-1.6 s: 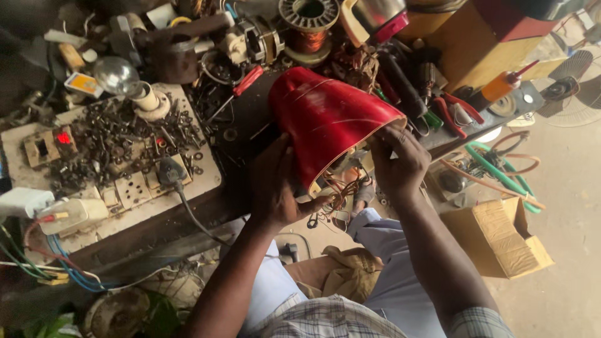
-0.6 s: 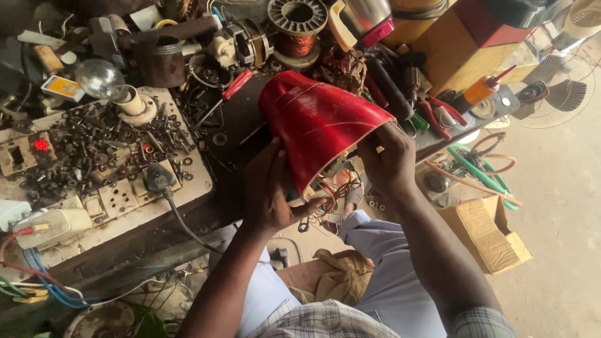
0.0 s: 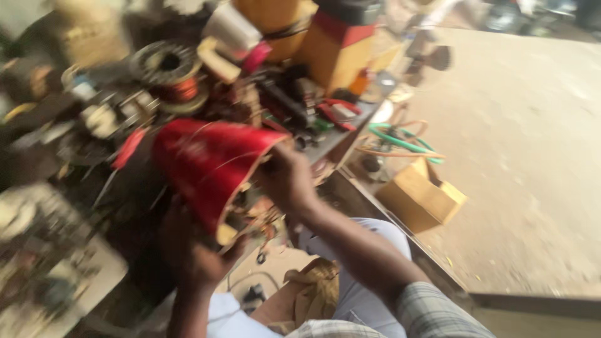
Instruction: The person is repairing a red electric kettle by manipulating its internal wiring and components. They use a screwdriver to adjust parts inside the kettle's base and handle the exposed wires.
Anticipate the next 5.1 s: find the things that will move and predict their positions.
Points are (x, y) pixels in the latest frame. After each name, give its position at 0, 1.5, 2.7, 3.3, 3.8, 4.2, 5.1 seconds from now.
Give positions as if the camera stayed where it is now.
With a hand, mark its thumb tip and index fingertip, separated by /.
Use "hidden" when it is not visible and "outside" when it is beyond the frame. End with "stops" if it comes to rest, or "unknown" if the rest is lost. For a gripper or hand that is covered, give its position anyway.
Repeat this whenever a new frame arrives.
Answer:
red kettle housing with wiring: (214, 171) (213, 173) (223, 165) (234, 159) (222, 162) (212, 166) (211, 171)
left hand: (249, 236)/(194, 199) (254, 240)/(192, 205) (251, 235)/(185, 204) (259, 229)/(198, 197) (246, 228)/(189, 196) (239, 228)/(181, 197) (238, 233)/(181, 204)
right hand: (251, 165)/(249, 148) (246, 172)/(243, 152) (269, 153)/(265, 149) (280, 136)/(275, 127) (275, 151)/(270, 141) (249, 159)/(248, 141) (240, 167)/(247, 147)

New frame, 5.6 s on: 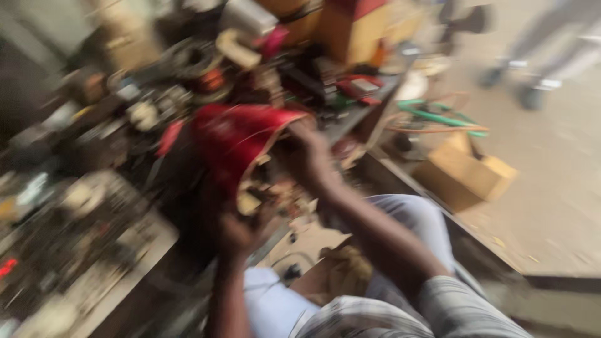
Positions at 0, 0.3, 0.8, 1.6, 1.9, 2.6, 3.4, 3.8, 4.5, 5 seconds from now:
red kettle housing with wiring: (244, 150) (245, 144) (254, 144) (254, 142) (259, 144) (256, 155) (256, 162) (257, 140) stops
left hand: (273, 205)/(224, 172) (268, 202)/(215, 176) (255, 200)/(216, 172) (287, 194)/(261, 165) (287, 200)/(271, 173) (265, 213)/(206, 180) (265, 223)/(227, 207) (271, 219)/(244, 203) (259, 208)/(241, 203) (244, 193)/(216, 166)
right hand: (272, 139)/(269, 124) (286, 134)/(282, 127) (310, 168)/(308, 160) (298, 152)/(297, 143) (310, 189)/(309, 183) (337, 195)/(335, 186) (333, 209)/(329, 200) (316, 204)/(314, 196) (301, 221)/(297, 214) (312, 212)/(309, 205)

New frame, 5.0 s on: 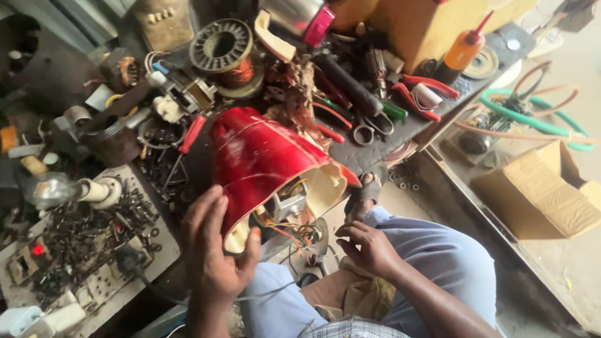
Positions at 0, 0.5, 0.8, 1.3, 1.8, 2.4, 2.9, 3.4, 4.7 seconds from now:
red kettle housing with wiring: (268, 169) (242, 197) (246, 189) (258, 174) (265, 168) (265, 170) (258, 186) (259, 180) (255, 180)
small screwdriver with yellow shaft and orange handle: hidden hidden hidden hidden hidden hidden (360, 226) (296, 219) (286, 204)
left hand: (246, 229)/(216, 200) (203, 261)/(177, 248) (210, 260)/(188, 244) (226, 252)/(210, 216) (238, 235)/(226, 199) (243, 231)/(230, 198) (277, 240)/(230, 191) (280, 262)/(205, 203) (278, 260)/(204, 208)
right hand: (331, 238)/(329, 230) (351, 248)/(348, 237) (366, 210)/(363, 196) (326, 106)/(319, 101) (314, 90)/(315, 91) (359, 112)/(356, 99) (348, 231)/(351, 221) (298, 234)/(300, 216) (287, 211)/(294, 201)

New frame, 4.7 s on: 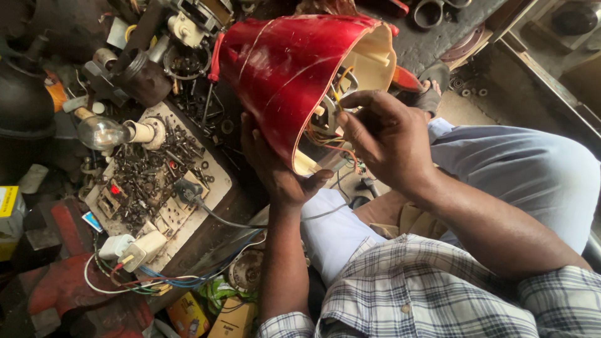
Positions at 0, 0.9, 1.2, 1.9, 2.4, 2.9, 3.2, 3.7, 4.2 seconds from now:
red kettle housing with wiring: (300, 83) (301, 81) (303, 82) (296, 78) (294, 76) (301, 84) (303, 85) (317, 88) (319, 90)
small screwdriver with yellow shaft and orange handle: (340, 109) (339, 106) (339, 104) (334, 102) (337, 98) (335, 98) (336, 96) (334, 98) (334, 102)
left hand: (337, 171)/(251, 121) (334, 174)/(254, 126) (335, 173)/(254, 125) (335, 168)/(252, 125) (328, 177)/(251, 125) (282, 66)/(285, 41) (296, 47)/(307, 52) (326, 36)/(324, 1) (322, 49)/(325, 9)

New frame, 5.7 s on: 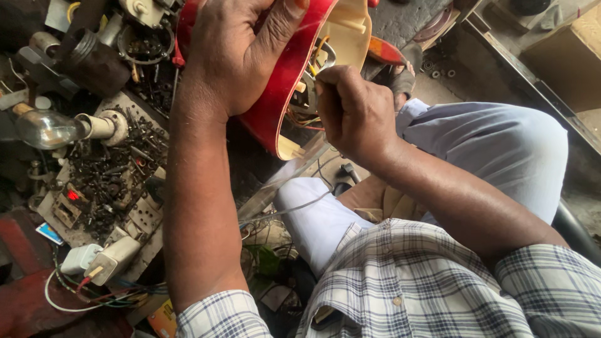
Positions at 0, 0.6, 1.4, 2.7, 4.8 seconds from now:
red kettle housing with wiring: (286, 66) (285, 68) (287, 70) (286, 73) (301, 62)
left hand: (296, 3)/(297, 19) (291, 7)/(299, 17) (291, 2)/(286, 24) (288, 11)/(285, 24) outside
right hand: (319, 88)/(325, 80) (318, 91)/(322, 83) (326, 89)/(329, 80) (321, 90)/(324, 81) (307, 103)/(307, 73)

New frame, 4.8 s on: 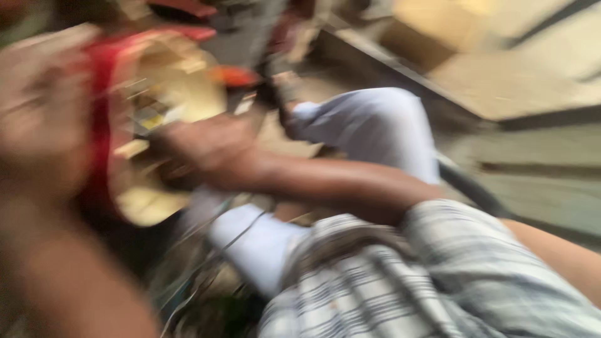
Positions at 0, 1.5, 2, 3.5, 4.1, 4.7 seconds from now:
red kettle housing with wiring: (127, 122) (106, 130) (103, 129) (110, 133) stops
small screwdriver with yellow shaft and orange handle: hidden (161, 130) (179, 136) (159, 132) stops
left hand: (75, 59)/(82, 60) (57, 64)/(77, 41) (43, 69)/(71, 59) (58, 74)/(90, 94) (64, 74)/(92, 93) (46, 73)/(88, 83)
right hand: (166, 154)/(148, 127) (185, 157)/(164, 128) (185, 152)/(181, 132) (174, 151)/(166, 138) (178, 146)/(172, 133) (175, 149)/(173, 137)

